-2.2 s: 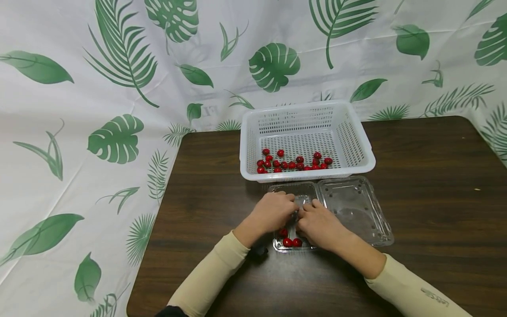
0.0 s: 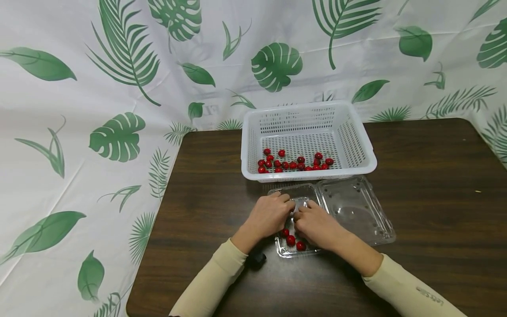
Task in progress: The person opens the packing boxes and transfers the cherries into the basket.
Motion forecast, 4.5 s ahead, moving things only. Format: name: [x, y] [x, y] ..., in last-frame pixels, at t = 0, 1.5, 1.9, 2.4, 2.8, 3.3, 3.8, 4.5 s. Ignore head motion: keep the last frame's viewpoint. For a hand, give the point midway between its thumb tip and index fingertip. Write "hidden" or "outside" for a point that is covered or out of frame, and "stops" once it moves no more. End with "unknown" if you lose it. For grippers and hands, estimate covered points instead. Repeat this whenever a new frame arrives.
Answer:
red cherry: hidden [305, 211] [315, 164] [318, 167] hidden hidden hidden hidden
right hand: [301, 231] [317, 209] [329, 171] [328, 167] [312, 205] [313, 235] [312, 230] [309, 233]

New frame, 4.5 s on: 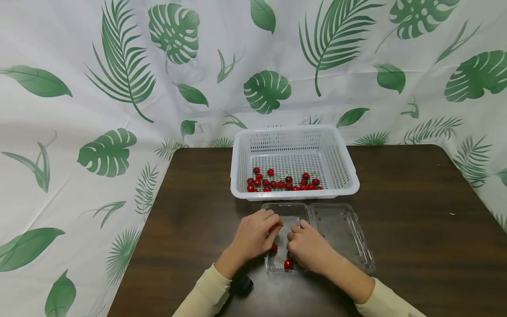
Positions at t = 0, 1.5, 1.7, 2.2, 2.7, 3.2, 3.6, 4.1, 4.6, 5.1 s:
red cherry: hidden hidden hidden hidden hidden hidden [288, 241] [293, 230] [307, 190] [308, 182]
left hand: [284, 227] [262, 183] [267, 192] [280, 251] stops
right hand: [296, 251] [294, 253] [294, 253] [293, 254] [292, 254] [293, 254] [293, 253] [297, 242] [307, 198] [311, 188]

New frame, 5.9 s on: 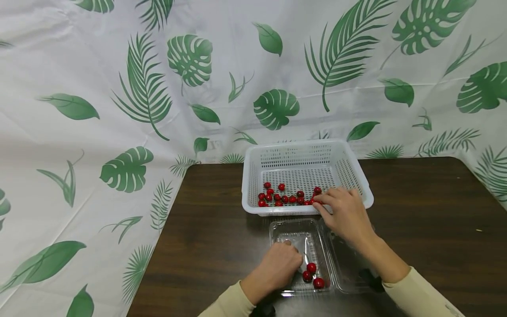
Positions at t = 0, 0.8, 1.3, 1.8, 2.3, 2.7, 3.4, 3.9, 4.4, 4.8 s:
red cherry: [311, 268] [311, 268] [311, 268] [306, 267] [305, 265] [304, 266] [304, 267] [304, 267] [305, 265] [303, 257]
left hand: [292, 264] [293, 263] [294, 263] [294, 263] [293, 263] [289, 254] [276, 202] [271, 197] unknown
right hand: [316, 204] [316, 259] [312, 256] [311, 255] [311, 256] [312, 256] [313, 256] [313, 257] [313, 257] [309, 254]

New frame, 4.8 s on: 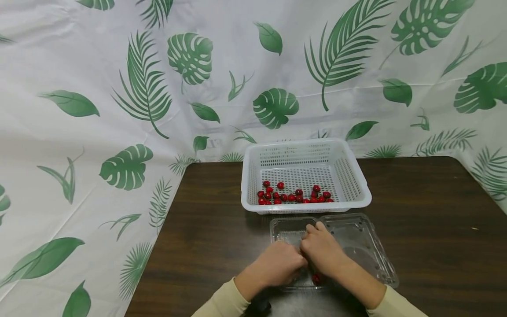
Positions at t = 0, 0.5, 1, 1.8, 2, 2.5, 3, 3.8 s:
red cherry: [302, 255] [299, 245] [300, 244] [298, 242] [299, 243] [300, 242] [301, 238] [319, 200]
red cherry: [316, 278] [316, 278] [316, 278] [314, 280] [316, 278] [304, 263] [301, 255] [302, 254]
left hand: [301, 269] [309, 271] [309, 273] [307, 270] [307, 269] [297, 261] [295, 255] [296, 253]
right hand: [308, 251] [310, 242] [310, 243] [310, 243] [310, 244] [311, 245] [311, 240] [326, 200]

